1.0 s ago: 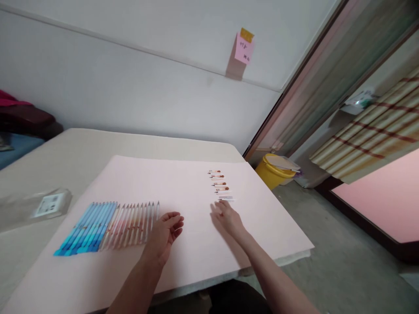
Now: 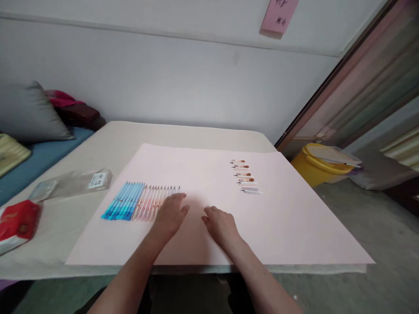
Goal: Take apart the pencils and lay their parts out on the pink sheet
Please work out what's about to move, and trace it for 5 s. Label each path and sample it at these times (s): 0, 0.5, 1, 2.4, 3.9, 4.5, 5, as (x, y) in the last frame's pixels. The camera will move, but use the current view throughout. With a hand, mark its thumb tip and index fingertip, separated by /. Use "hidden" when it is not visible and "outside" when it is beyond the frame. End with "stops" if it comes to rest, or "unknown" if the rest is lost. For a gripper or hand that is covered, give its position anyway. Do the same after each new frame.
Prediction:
pale blue-white mechanical pencil: (179, 190) (183, 194) (186, 198) (184, 202) (188, 204) (193, 200) (197, 201)
left hand: (188, 207)/(187, 198) (194, 217)/(195, 203) (195, 223)/(198, 214) (181, 195)/(181, 191) (184, 194)/(182, 188) (186, 195)/(184, 191) (191, 198)/(189, 193)
right hand: (205, 217)/(206, 215) (208, 218)/(208, 216) (210, 217)/(209, 218) (197, 209)/(197, 206) (197, 210)/(197, 214) (210, 200)/(210, 200) (214, 199)/(215, 197)

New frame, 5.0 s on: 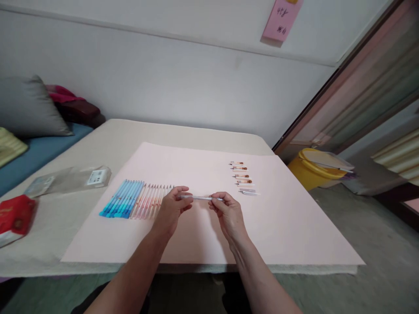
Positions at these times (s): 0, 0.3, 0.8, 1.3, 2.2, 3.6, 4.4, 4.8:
left hand: (191, 196)/(189, 192) (193, 200)/(192, 195) (192, 195)/(190, 199) (192, 196)/(191, 193) (186, 191)/(186, 195) (198, 199)/(197, 200) stops
right hand: (214, 198)/(215, 196) (216, 194)/(214, 198) (216, 196)/(217, 194) (218, 197)/(218, 194) (227, 192)/(228, 189) (221, 195)/(218, 196) (213, 198)/(211, 200) (215, 198)/(212, 193)

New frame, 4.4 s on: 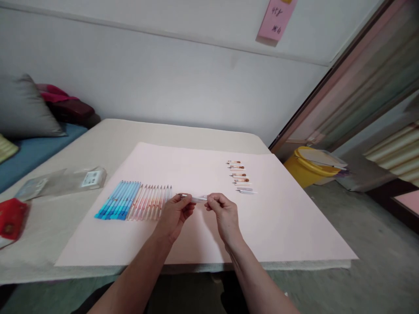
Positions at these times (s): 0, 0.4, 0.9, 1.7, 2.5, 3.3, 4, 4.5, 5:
pale blue-white mechanical pencil: (198, 200) (200, 200) (199, 203) (239, 198) (247, 199) stops
pale blue-white mechanical pencil: (169, 194) (169, 194) (169, 194) (169, 194) (169, 194) (169, 194) (169, 194) (178, 193) (184, 201)
left hand: (192, 196)/(191, 197) (194, 199)/(191, 198) (197, 202)/(196, 201) (191, 199)/(190, 199) (191, 201)/(190, 200) (189, 198)/(188, 197) (163, 190)/(162, 188) (181, 209)/(181, 205) (187, 217)/(189, 213)
right hand: (210, 198)/(208, 200) (212, 197)/(209, 193) (201, 204)/(201, 199) (246, 199)/(244, 196) (251, 198)/(250, 195) (264, 197)/(261, 193) (221, 201)/(215, 199) (211, 209)/(202, 207) (203, 215)/(195, 208)

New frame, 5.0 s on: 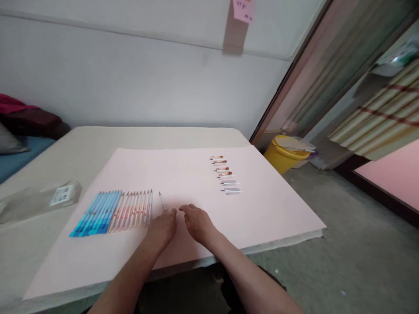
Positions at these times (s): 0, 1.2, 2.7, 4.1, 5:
pale blue-white mechanical pencil: (163, 203) (167, 207) (166, 202) (185, 198) (185, 200)
left hand: (172, 218)/(175, 215) (156, 202)/(155, 201) (161, 198)/(159, 192) (174, 201)/(176, 204) (181, 209)/(178, 206)
right hand: (188, 214)/(179, 208) (183, 211)/(177, 211) (182, 203)/(181, 202) (197, 193)/(198, 187) (195, 193)/(197, 186)

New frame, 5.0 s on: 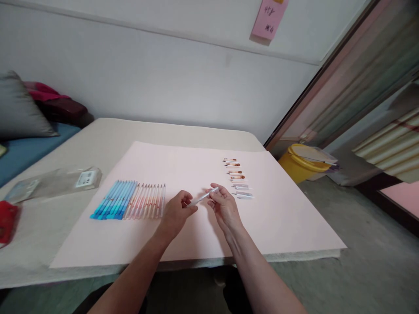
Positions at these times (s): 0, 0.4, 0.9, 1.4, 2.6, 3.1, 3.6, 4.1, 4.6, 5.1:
pale blue-white mechanical pencil: (202, 197) (203, 197) (200, 196) (193, 196) (190, 194) (187, 193) (191, 196) (189, 196) (185, 196) (185, 194)
thin white pencil refill: hidden hidden hidden (203, 191) (201, 192) (208, 188) (201, 193) (199, 194) (194, 217) (201, 215)
left hand: (197, 206)/(193, 202) (197, 204)/(195, 205) (189, 197)/(189, 207) (187, 196)/(186, 205) (185, 195)/(183, 195) (181, 194)/(179, 195) (190, 199)/(187, 196) (190, 199)/(187, 198) (184, 196)/(181, 195) (181, 195)/(178, 194)
right hand: (212, 192)/(214, 185) (214, 190)/(216, 185) (216, 190)/(219, 184) (212, 191)/(212, 188) (212, 191)/(210, 190) (224, 186)/(222, 185) (210, 193)/(207, 193) (212, 193)/(209, 192) (209, 195)/(208, 195) (188, 223)/(186, 222)

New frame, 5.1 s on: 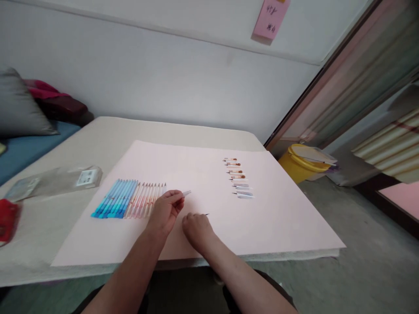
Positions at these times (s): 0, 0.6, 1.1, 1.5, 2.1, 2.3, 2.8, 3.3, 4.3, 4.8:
pale blue-white mechanical pencil: (186, 194) (190, 198) (196, 198) (195, 197) (192, 197) (192, 196) (196, 200) (196, 203) (203, 199) (232, 204)
thin white pencil refill: (202, 215) (213, 192) (204, 194) (201, 195) (197, 196) (197, 195) (204, 200) hidden hidden hidden
left hand: (183, 194)/(179, 193) (185, 196)/(182, 195) (191, 198)/(188, 196) (189, 197)/(185, 196) (189, 197)/(184, 192) (188, 197)/(185, 196) (194, 200)/(191, 199) (197, 204)/(193, 202) (195, 197)/(196, 198) (206, 204)/(204, 204)
right hand: (189, 222)/(187, 222) (222, 188)/(222, 189) (207, 194)/(208, 194) (203, 197)/(204, 195) (204, 195)/(204, 196) (206, 194)/(206, 194) (210, 193)/(210, 192) (203, 199)/(203, 200) (204, 199)/(207, 195) (240, 202)/(241, 199)

